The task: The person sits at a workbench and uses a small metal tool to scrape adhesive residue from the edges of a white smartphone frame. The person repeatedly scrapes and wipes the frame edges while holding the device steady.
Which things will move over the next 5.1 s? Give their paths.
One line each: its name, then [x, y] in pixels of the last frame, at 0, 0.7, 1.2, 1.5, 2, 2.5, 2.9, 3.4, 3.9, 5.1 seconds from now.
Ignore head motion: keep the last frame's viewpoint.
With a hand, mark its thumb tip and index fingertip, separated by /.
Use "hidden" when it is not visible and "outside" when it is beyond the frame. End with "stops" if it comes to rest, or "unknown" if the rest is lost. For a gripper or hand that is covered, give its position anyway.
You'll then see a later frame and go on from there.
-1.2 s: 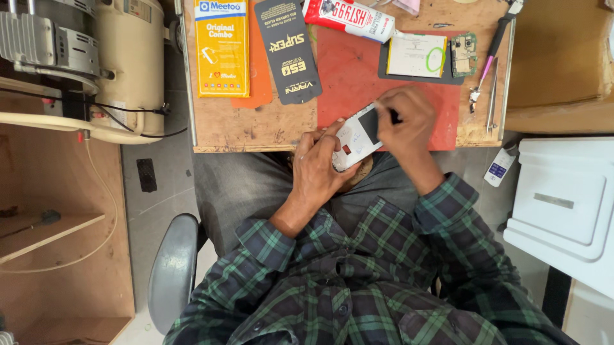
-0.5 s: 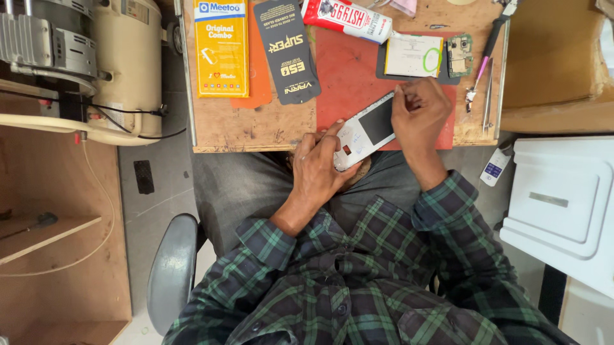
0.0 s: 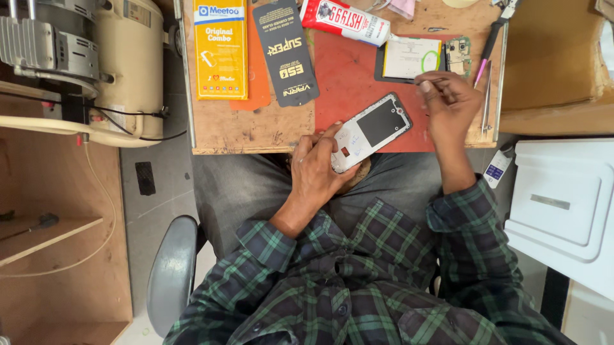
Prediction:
white smartphone frame: [370, 132] [370, 132] [368, 132] [367, 133] [346, 107] [399, 107] [419, 105] [451, 110] [527, 125] [372, 121]
small metal scraping tool: [429, 81] [409, 96] [406, 101] [404, 104] [400, 110] hidden hidden hidden hidden [342, 104]
left hand: [354, 165]/[338, 139] [355, 165]/[340, 137] [355, 166]/[339, 135] [354, 164]/[337, 144] [346, 150]/[306, 132] [348, 175]/[350, 160] [275, 184]/[254, 154] [326, 203]/[327, 194] [313, 187]/[313, 172] [365, 184]/[383, 144]
right hand: [424, 82]/[424, 83] [401, 94]/[405, 93] [392, 96]/[398, 99] [376, 107]/[384, 108] [392, 130]/[385, 119] [417, 122]/[410, 116] [424, 129]/[421, 124] [470, 131]/[478, 126] [534, 150]/[549, 143] [344, 101]/[341, 97]

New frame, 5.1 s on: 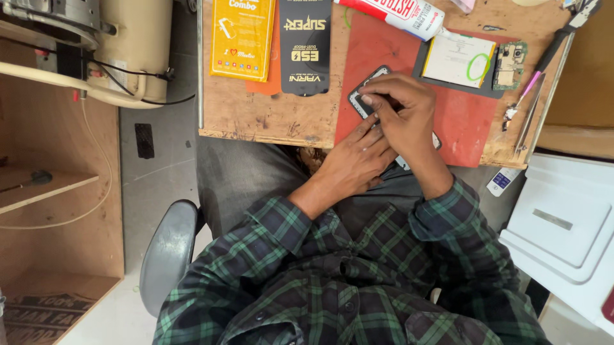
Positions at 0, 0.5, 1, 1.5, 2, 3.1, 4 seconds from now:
small metal scraping tool: [366, 98] [363, 93] [361, 94] [359, 95] [357, 94] [366, 86] [350, 93]
left hand: [374, 184]/[401, 144] [377, 174]/[400, 143] [370, 164]/[392, 146] [371, 169]/[388, 154] [369, 170]/[388, 153] [375, 163]/[397, 143] [379, 167]/[386, 149]
right hand: [369, 94]/[367, 89] [365, 90]/[370, 88] [372, 102]/[365, 98] [360, 92]/[366, 88] [357, 93]/[364, 91] [370, 87]/[372, 83] [352, 94]/[358, 89]

